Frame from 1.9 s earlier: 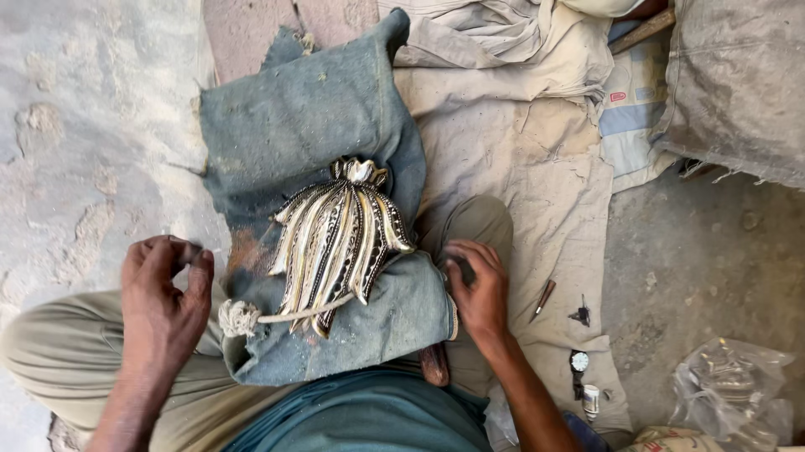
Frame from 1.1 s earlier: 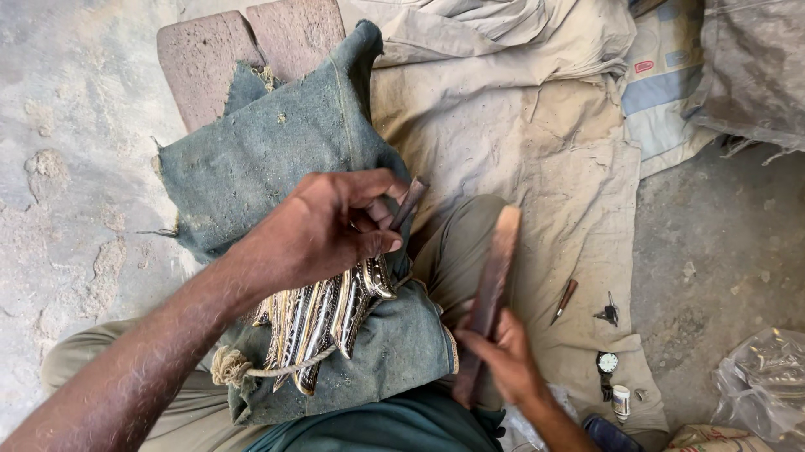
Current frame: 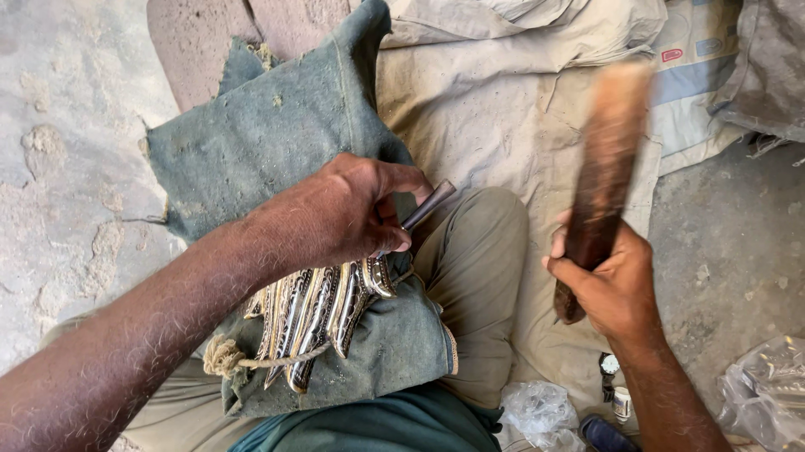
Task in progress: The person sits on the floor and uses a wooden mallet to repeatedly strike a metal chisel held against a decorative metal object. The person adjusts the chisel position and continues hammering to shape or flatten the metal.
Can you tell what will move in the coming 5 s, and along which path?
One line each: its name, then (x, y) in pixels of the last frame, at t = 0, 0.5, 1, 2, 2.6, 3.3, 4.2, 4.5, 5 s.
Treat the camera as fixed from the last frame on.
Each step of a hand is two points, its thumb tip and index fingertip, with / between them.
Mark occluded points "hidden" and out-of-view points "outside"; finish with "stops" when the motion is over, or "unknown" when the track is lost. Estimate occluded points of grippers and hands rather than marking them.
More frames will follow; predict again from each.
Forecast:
wooden mallet stick: (600, 195) (532, 203) (537, 203) (580, 181) (612, 243) (567, 204) (596, 207) (540, 222) (643, 196)
metal chisel: (424, 210) (419, 207) (421, 207) (417, 207) (411, 226) (409, 234) (408, 227) (403, 227) (400, 229)
left hand: (411, 243)/(432, 193) (405, 241)/(426, 190) (406, 241)/(428, 191) (401, 247)/(419, 196) (393, 263)/(412, 218) (388, 273)/(414, 217) (389, 265)/(406, 212) stops
right hand: (551, 258)/(558, 224) (552, 266)/(547, 239) (547, 262)/(543, 231) (559, 259)/(556, 231) (559, 277)/(576, 233) (549, 277)/(550, 241) (549, 286)/(545, 252) (549, 281)/(552, 246) (555, 266)/(566, 233)

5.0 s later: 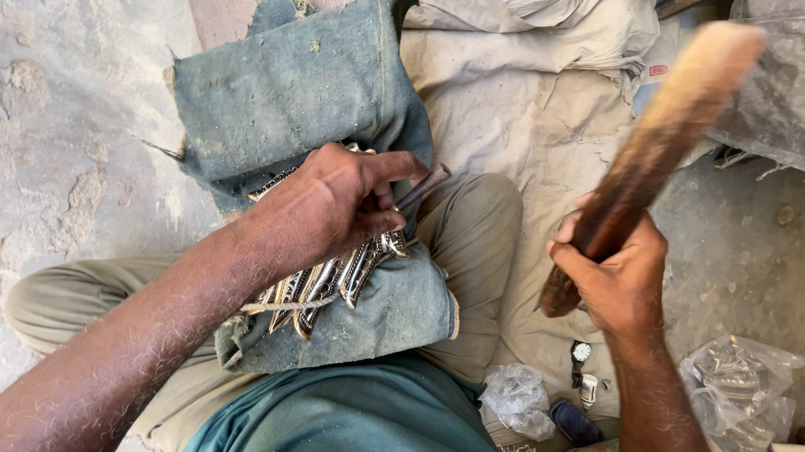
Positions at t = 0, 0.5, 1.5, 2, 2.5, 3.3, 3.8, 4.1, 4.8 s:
wooden mallet stick: (635, 182) (611, 172) (596, 166) (560, 159) (554, 163) (568, 158) (560, 177) (550, 177) (558, 180)
metal chisel: (420, 190) (415, 185) (411, 171) (416, 179) (416, 175) (417, 175) (422, 174) (418, 177) (412, 179)
left hand: (403, 228)/(424, 173) (400, 223)/(419, 174) (400, 215)/(410, 165) (402, 218)/(417, 171) (401, 214)/(409, 169) (405, 217)/(419, 160) (405, 217)/(424, 166) (404, 215)/(425, 164) (402, 221)/(419, 167)
right hand: (550, 246)/(563, 216) (560, 230)/(576, 193) (567, 228)/(579, 193) (550, 230)/(553, 187) (582, 225)/(585, 192) (558, 234)/(561, 195) (564, 241)/(560, 205) (560, 238)/(562, 208) (570, 244)/(576, 208)

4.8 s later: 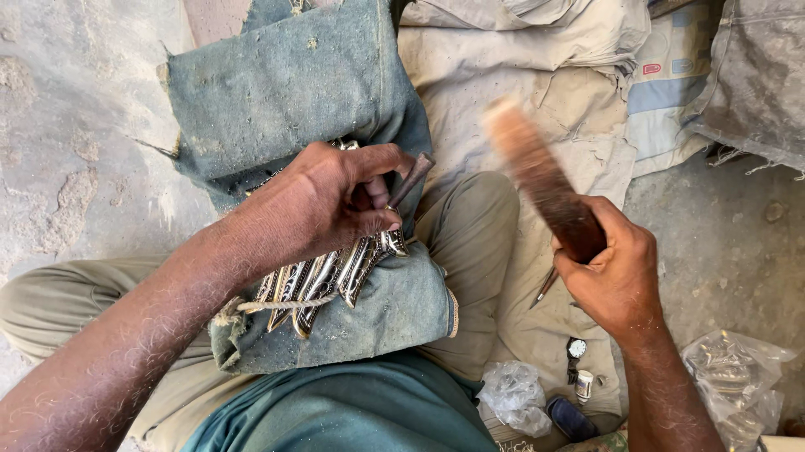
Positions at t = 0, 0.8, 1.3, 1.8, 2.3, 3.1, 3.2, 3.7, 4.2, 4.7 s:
wooden mallet stick: (548, 185) (510, 213) (523, 288) (565, 336) (525, 331) (588, 327) (524, 315) (610, 318) (598, 317) (524, 298)
metal chisel: (407, 183) (407, 209) (383, 258) (400, 278) (403, 287) (403, 279) (399, 276) (397, 272) (395, 269) (391, 265)
left hand: (397, 225)/(415, 172) (394, 226)/(421, 188) (371, 288)/(396, 244) (378, 307)/(410, 274) (375, 310)/(432, 276) (377, 303)/(423, 267) (376, 301)/(427, 261) (371, 301)/(416, 262) (371, 296)/(417, 254) (368, 292)/(407, 255)
right hand: (560, 248)/(566, 212) (547, 261)/(545, 239) (502, 328)/(513, 295) (499, 383)/(522, 349) (513, 378)/(530, 355) (502, 368)/(515, 357) (504, 369)/(518, 351) (510, 358)/(523, 349) (529, 349)/(545, 339) (526, 350)/(541, 333)

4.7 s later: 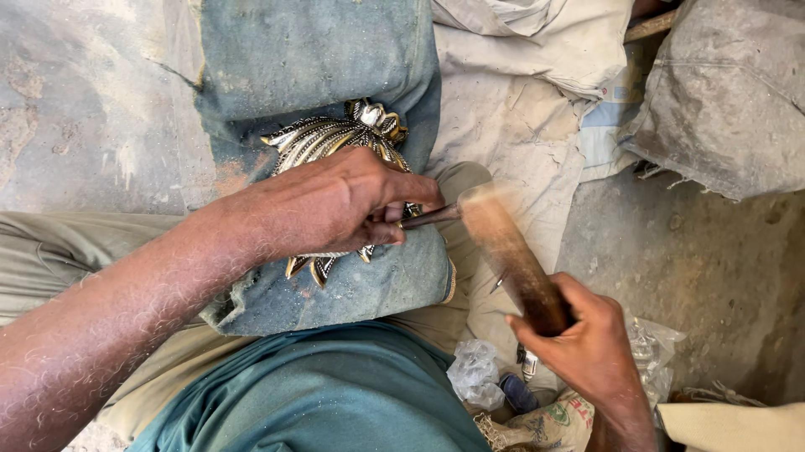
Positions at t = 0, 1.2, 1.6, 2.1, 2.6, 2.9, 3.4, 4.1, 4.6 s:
wooden mallet stick: (519, 266) hidden (415, 305) (526, 248) (514, 213) (509, 209) (512, 204) (560, 204) (522, 196)
metal chisel: (428, 218) (439, 386) (410, 134) (437, 153) (443, 162) (444, 168) (439, 163) stops
left hand: (403, 243)/(444, 210) (370, 391)/(414, 348) (402, 182)/(404, 154) (426, 178)/(442, 139) (429, 191)/(451, 143) (429, 196)/(447, 156) (426, 191)/(445, 148) (420, 192)/(440, 143) (426, 186)/(445, 141)
right hand: (520, 312)/(534, 296) (421, 338)/(416, 324) (398, 317)/(415, 261) (482, 288)/(501, 249) (497, 266)/(506, 235) (501, 267)/(508, 227) (501, 262)/(513, 227) (510, 251)/(524, 218) (508, 254)/(519, 215)

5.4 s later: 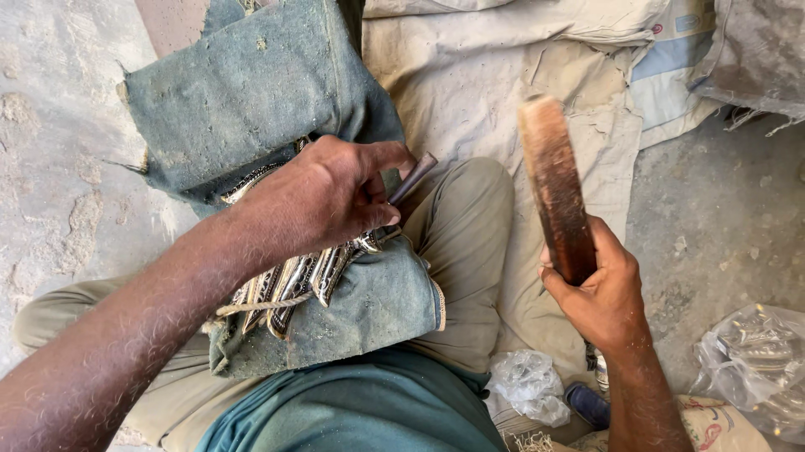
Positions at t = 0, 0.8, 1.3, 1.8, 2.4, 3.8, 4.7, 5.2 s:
wooden mallet stick: (560, 198) (526, 208) (541, 192) (543, 195) (539, 192) (549, 180) (597, 155) (683, 155)
left hand: (397, 221)/(414, 165) (399, 225)/(420, 165) (396, 220)/(415, 156) (394, 223)/(413, 153) (392, 219)/(411, 158) (389, 214)/(411, 153) (388, 217)/(396, 164) (390, 219)/(403, 171)
right hand: (543, 268)/(556, 232) (542, 277)/(547, 230) (548, 265)/(551, 220) (552, 263)/(563, 215) (556, 259)/(563, 215) (539, 252)/(547, 194) (566, 243)/(598, 163) (585, 225)/(628, 164)

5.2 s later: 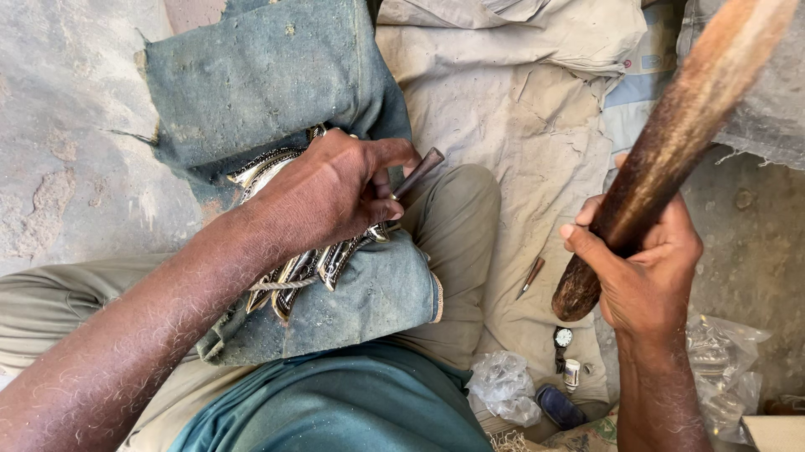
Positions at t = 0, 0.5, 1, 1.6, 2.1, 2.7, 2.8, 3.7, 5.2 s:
wooden mallet stick: (654, 169) (526, 210) (484, 276) (480, 277) (486, 272) (491, 271) (489, 271) (489, 274) (582, 277)
metal chisel: (416, 175) (411, 185) (210, 302) (270, 320) (269, 329) (288, 380) (246, 374) (222, 249) (405, 237)
knotted rope: (264, 286) (264, 286) (264, 286) (285, 296) (279, 311) (232, 322) (207, 310) (240, 277) hidden
left hand: (396, 214)/(411, 169) (388, 207)/(417, 171) (227, 326)/(232, 286) (268, 325)/(269, 295) (273, 334)/(273, 302) (296, 367)/(298, 328) (269, 351)/(267, 317) (213, 274)/(233, 238) (384, 258)/(430, 219)
right hand: (571, 227)/(609, 175) (553, 277)/(552, 218) (460, 293)/(470, 278) (456, 285)/(466, 275) (460, 283)/(472, 272) (463, 281)/(474, 265) (463, 281)/(475, 263) (461, 283)/(473, 265) (513, 312)/(524, 292)

